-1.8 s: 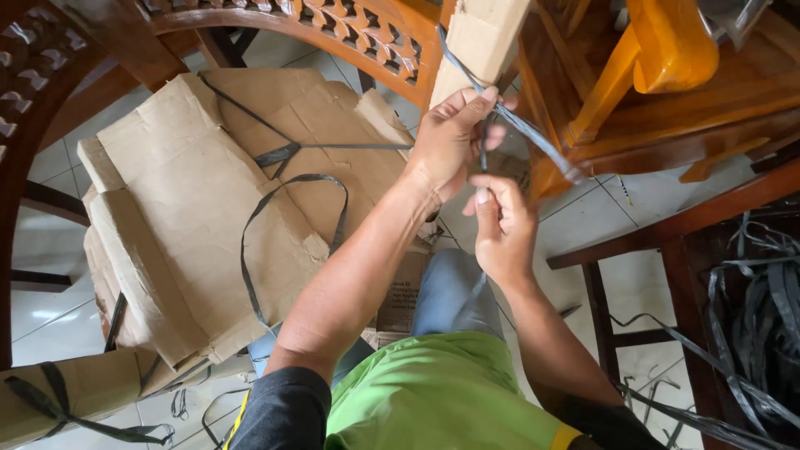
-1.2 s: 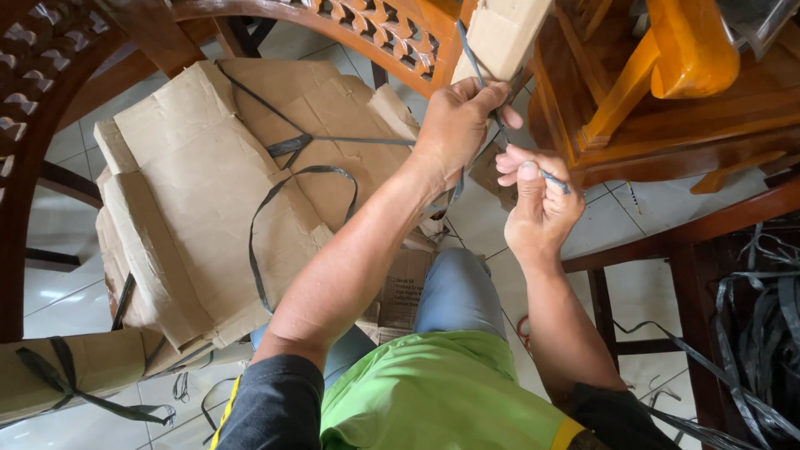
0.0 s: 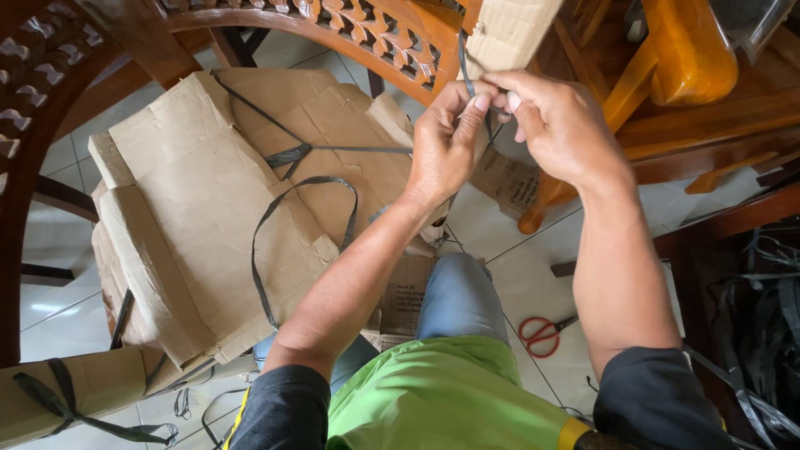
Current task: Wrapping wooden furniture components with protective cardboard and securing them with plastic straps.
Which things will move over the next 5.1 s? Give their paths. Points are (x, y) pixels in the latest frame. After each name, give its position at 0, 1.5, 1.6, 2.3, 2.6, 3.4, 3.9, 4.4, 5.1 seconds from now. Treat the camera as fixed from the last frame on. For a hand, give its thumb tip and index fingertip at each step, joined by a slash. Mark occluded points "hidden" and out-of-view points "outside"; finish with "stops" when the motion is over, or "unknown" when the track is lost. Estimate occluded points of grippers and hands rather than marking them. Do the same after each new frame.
gray plastic strap: (475, 94) (527, 91) (529, 94) (523, 97) (531, 88) (512, 61) (517, 59) (513, 57) (525, 66)
left hand: (485, 97)/(495, 104) (487, 79)/(530, 66) (490, 81)/(531, 67) (495, 99)/(524, 74) (514, 92)/(526, 71) (463, 107)/(489, 123) (507, 73)/(529, 81) (497, 68)/(518, 89) (538, 78)/(554, 77)
right hand: (521, 101)/(482, 76) (547, 143)/(548, 142) (494, 173)/(508, 153) (487, 170)/(502, 144) (552, 95)/(597, 48) (571, 42)/(558, 69) (550, 54)/(575, 3) (563, 37)/(559, 66) (572, 120)/(554, 113)

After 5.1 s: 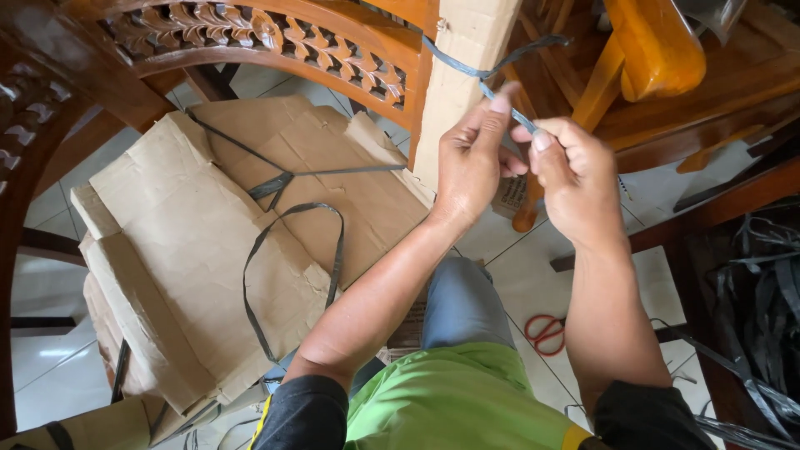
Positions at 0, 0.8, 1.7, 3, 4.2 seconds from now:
gray plastic strap: (488, 85) (497, 93) (491, 83) (485, 87) (449, 134)
left hand: (501, 97)/(519, 91) (522, 83)/(535, 91) (477, 96)/(486, 115) (482, 107)/(455, 92) (399, 206)/(385, 186)
right hand: (541, 134)/(523, 128) (522, 135)/(492, 124) (508, 155)/(488, 135) (498, 102)/(492, 97) (431, 161)/(467, 132)

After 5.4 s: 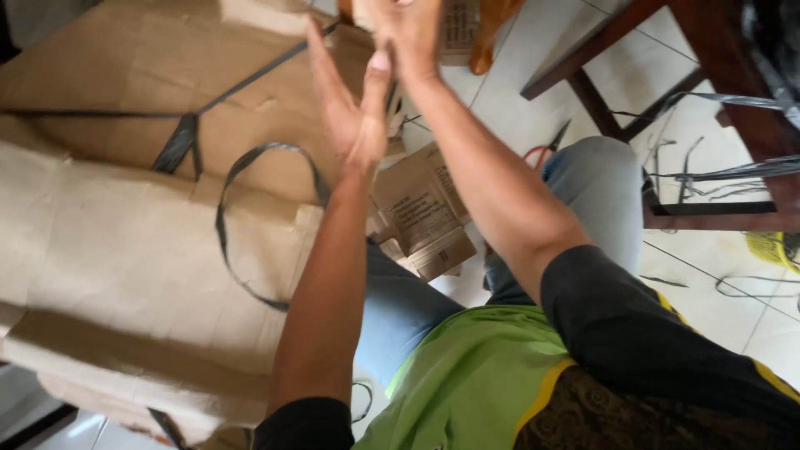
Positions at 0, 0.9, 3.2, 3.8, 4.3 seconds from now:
gray plastic strap: hidden hidden outside (574, 66) (427, 42)
left hand: (377, 58)/(305, 20) (395, 5)/outside (399, 9)/outside (311, 23)/outside outside
right hand: outside/(390, 10) (722, 120)/(738, 79) outside outside outside

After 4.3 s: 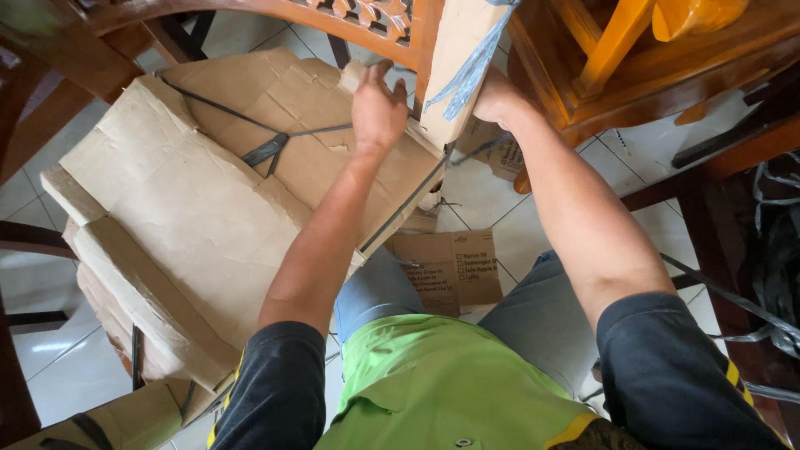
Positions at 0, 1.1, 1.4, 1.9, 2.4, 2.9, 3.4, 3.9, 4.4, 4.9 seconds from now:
gray plastic strap: (478, 150) (482, 174) (491, 180) (494, 180) (506, 201) (519, 192) (494, 184) (464, 152) (451, 162) (447, 153)
left hand: (397, 82)/(394, 67) (479, 160)/(507, 175) (489, 174)/(507, 185) (499, 191)/(526, 204) (493, 194)/(528, 200) (497, 189)/(539, 181) (506, 205)/(525, 221) (458, 194)/(467, 193) (456, 166)/(472, 176) (454, 165)/(465, 183)
right hand: (453, 90)/(453, 97) (523, 181)/(511, 186) (477, 156)/(488, 176) (474, 157)/(473, 168) (538, 242)/(539, 222) (570, 242)/(551, 249) (516, 196)/(519, 161) (502, 190)/(486, 183) (490, 210)/(478, 212) (462, 145)/(479, 175)

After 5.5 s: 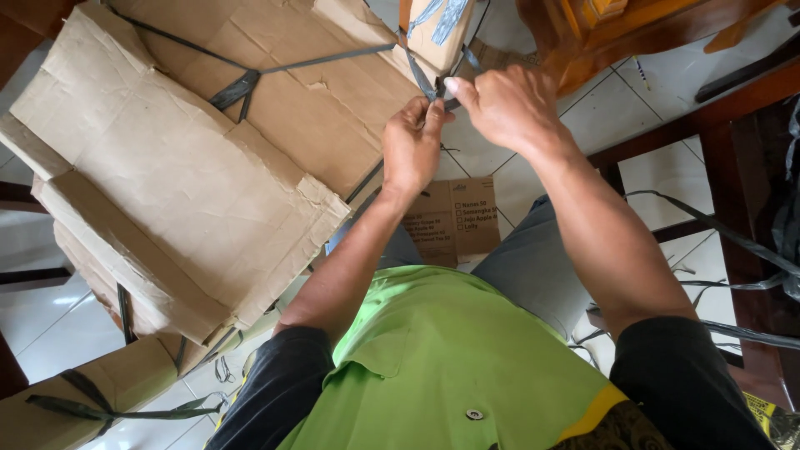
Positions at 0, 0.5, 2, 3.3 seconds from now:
gray plastic strap: (435, 90) (451, 90) (442, 65) (430, 74)
left hand: (440, 101)/(447, 122) (443, 105)/(444, 108) (424, 83)/(427, 85) (431, 93)/(429, 90)
right hand: (450, 80)/(492, 123) (499, 46)/(486, 55) (499, 66)/(482, 69) (436, 85)/(432, 79)

